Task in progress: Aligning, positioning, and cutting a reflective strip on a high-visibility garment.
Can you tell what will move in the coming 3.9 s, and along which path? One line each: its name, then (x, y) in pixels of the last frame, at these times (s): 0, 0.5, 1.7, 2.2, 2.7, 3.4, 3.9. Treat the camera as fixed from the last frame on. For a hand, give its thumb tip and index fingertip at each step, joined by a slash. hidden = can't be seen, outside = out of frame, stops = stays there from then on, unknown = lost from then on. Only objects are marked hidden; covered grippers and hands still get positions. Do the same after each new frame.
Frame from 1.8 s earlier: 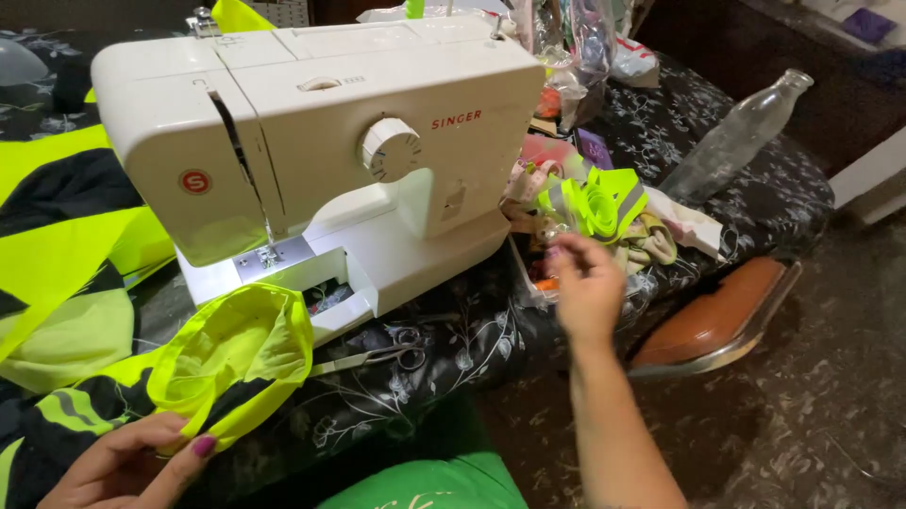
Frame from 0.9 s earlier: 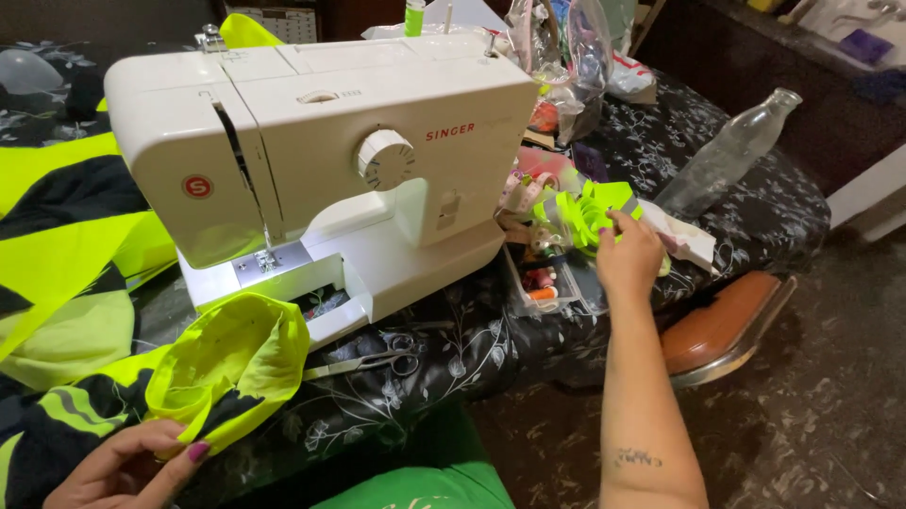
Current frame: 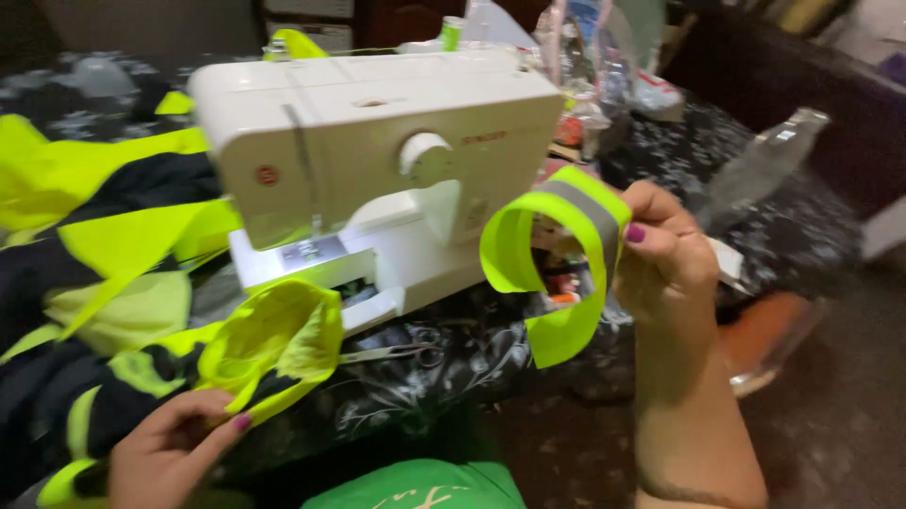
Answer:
neon yellow reflective strip: (545, 205) (336, 425) (315, 461) (333, 458) (324, 423) (310, 417) (312, 428)
neon yellow and black hooded garment: (226, 365) (220, 373) (190, 402) (190, 402) (197, 402) (190, 407) (191, 407)
left hand: (241, 422)/(228, 412) (254, 437)/(237, 415) outside outside (228, 478)/(238, 482) (252, 480)/(249, 496) (249, 471)/(244, 450)
right hand: (630, 231)/(619, 226) (397, 391)/(420, 385) (463, 386)/(464, 375) (482, 377)/(485, 378) (365, 293)/(356, 283) (301, 268)/(255, 287) (275, 367)/(221, 388)

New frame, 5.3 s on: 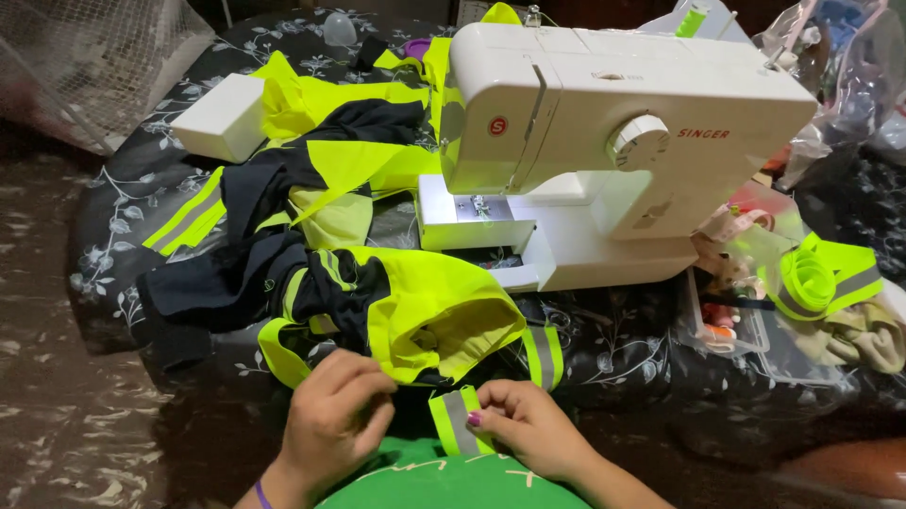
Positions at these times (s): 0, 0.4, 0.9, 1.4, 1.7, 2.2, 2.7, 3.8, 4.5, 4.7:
neon yellow reflective strip: (459, 420) (443, 420) (399, 440) (362, 413) (401, 405) (419, 372) (424, 386) (432, 410) stops
metal scissors: (545, 321) (545, 321) (545, 321) (545, 321) (542, 324) (539, 327) (536, 329) (487, 417) (472, 422) (471, 424)
neon yellow and black hooded garment: (375, 304) (373, 305) (373, 304) (373, 303) (360, 290) (365, 292) (367, 300) stops
left hand: (389, 394)/(390, 386) (421, 445)/(423, 427) (370, 386)/(377, 396) (330, 371)/(339, 376) (392, 368)/(394, 378) (397, 329)/(398, 347) (405, 351)/(416, 353) (423, 395)/(425, 408) (430, 401)/(433, 415) (426, 402)/(433, 409)
right hand: (466, 417)/(479, 428) (453, 416)/(463, 423) (476, 375)/(471, 344) (425, 365)/(436, 371) (414, 296)/(421, 306) (465, 303)/(456, 300) (574, 359)/(548, 342) (504, 472)/(508, 438) (497, 462)/(495, 449) (500, 455)/(507, 459)

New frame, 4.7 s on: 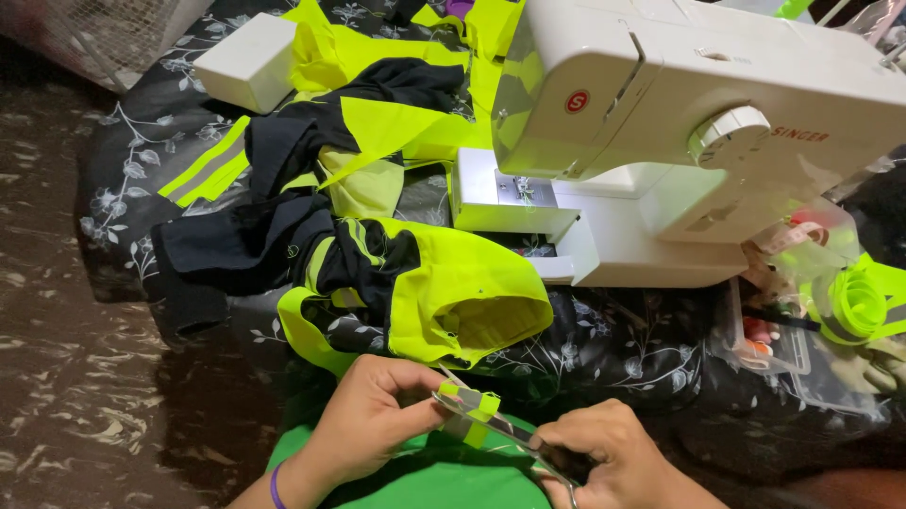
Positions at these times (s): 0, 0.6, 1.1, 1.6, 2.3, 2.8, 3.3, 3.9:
neon yellow reflective strip: (470, 417) (469, 427) (483, 436) (486, 433) (467, 378) (466, 399) (456, 406) (458, 381)
metal scissors: (515, 434) (522, 432) (518, 431) (523, 425) (649, 361) (650, 348) stops
left hand: (462, 401)/(467, 408) (457, 407)/(460, 419) (480, 428)/(482, 423) (470, 420)/(446, 438) (449, 343)/(459, 339) (449, 387)/(457, 380) (416, 367)/(434, 359) (421, 320)/(442, 295)
right hand: (534, 464)/(542, 470) (549, 462)/(560, 473) (532, 458)/(530, 440) (541, 448)/(547, 449) (663, 418)/(701, 403) (545, 402)/(548, 374) (471, 406)/(470, 413) (480, 378)/(476, 376)

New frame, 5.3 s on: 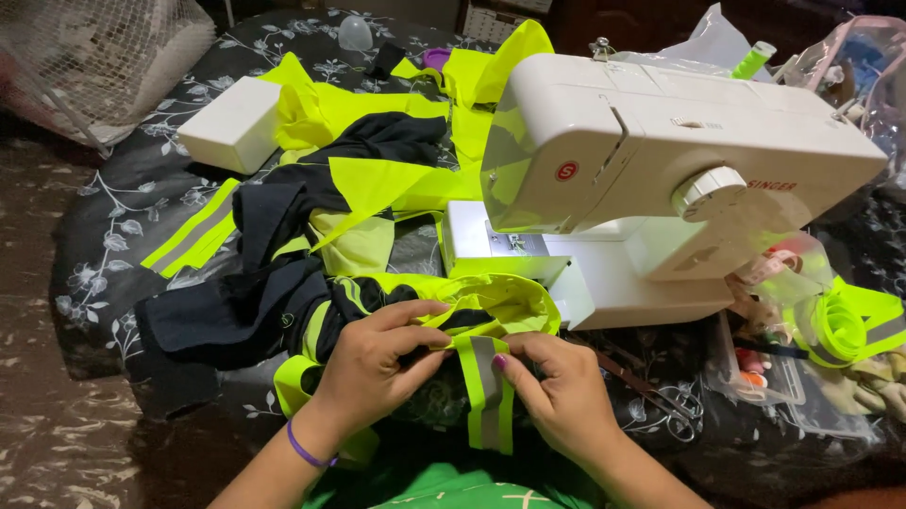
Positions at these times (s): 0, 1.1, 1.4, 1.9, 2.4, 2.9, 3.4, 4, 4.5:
left hand: (442, 353)/(447, 343) (438, 338)/(439, 342) (440, 338)/(440, 342) (440, 342)/(435, 349) (465, 351)/(460, 335) (459, 347)/(459, 339) (458, 352)/(454, 346) (458, 359)/(455, 349) (450, 356)/(447, 364)

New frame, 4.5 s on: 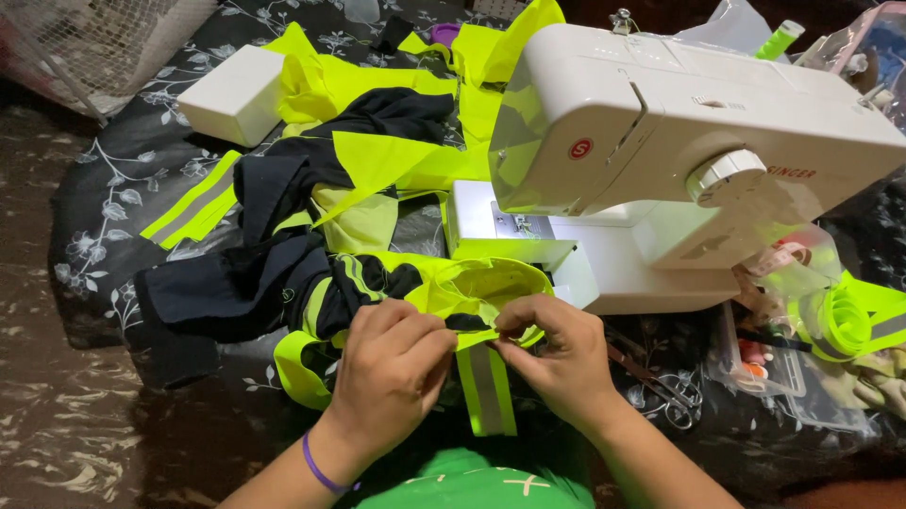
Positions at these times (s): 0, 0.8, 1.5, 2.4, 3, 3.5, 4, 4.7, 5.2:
neon yellow reflective strip: (486, 389) (479, 401) (476, 405) (475, 399) (479, 404) (480, 404) (481, 416) (483, 426) (489, 426)
neon yellow and black hooded garment: (402, 287) (401, 287) (402, 289) (400, 285) (401, 290) (402, 288) (407, 304) (410, 315) (414, 317)
left hand: (449, 338)/(446, 347) (455, 351)/(461, 357) (466, 358)/(475, 352) (453, 355)/(445, 331) (460, 369)/(459, 344) (458, 367)/(458, 350) (453, 382)/(461, 376) (448, 396)/(448, 400) (455, 391)/(452, 391)
right hand: (495, 338)/(504, 332) (487, 351)/(483, 335) (483, 358)/(477, 336) (483, 353)/(486, 354) (483, 362)/(489, 356) (485, 360)/(490, 355) (482, 382)/(490, 384) (488, 404)/(485, 401) (491, 394)/(496, 402)

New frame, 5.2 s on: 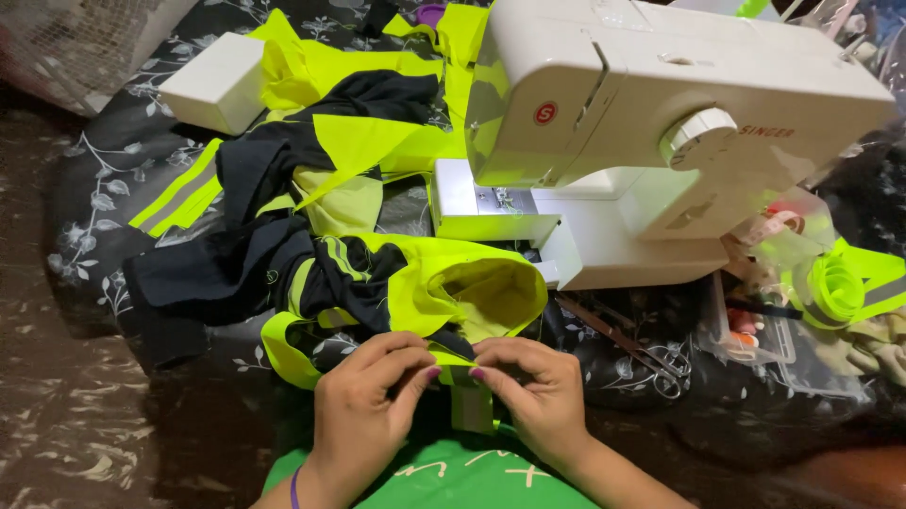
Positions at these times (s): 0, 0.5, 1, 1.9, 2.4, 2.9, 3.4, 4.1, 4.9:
neon yellow reflective strip: (469, 397) (469, 376) (489, 357) (503, 361) (492, 365) (490, 368) (497, 372) (489, 364) (470, 362)
neon yellow and black hooded garment: (392, 294) (393, 290) (397, 268) (403, 267) (401, 267) (400, 270) (400, 271) (394, 265) (390, 261)
left hand: (434, 365)/(431, 364) (432, 350)/(433, 350) (448, 325)/(455, 301) (446, 310)/(468, 304) (447, 313)/(462, 310) (467, 323)/(472, 309) (464, 329)/(482, 314) (474, 335)/(485, 312) (458, 313)/(468, 300)
right hand: (471, 367)/(476, 374) (487, 351)/(485, 346) (498, 328)/(501, 311) (511, 321)/(505, 306) (513, 322)/(500, 319) (507, 323)/(511, 308) (499, 330)/(503, 307) (496, 320)/(489, 305) (495, 317)/(489, 294)

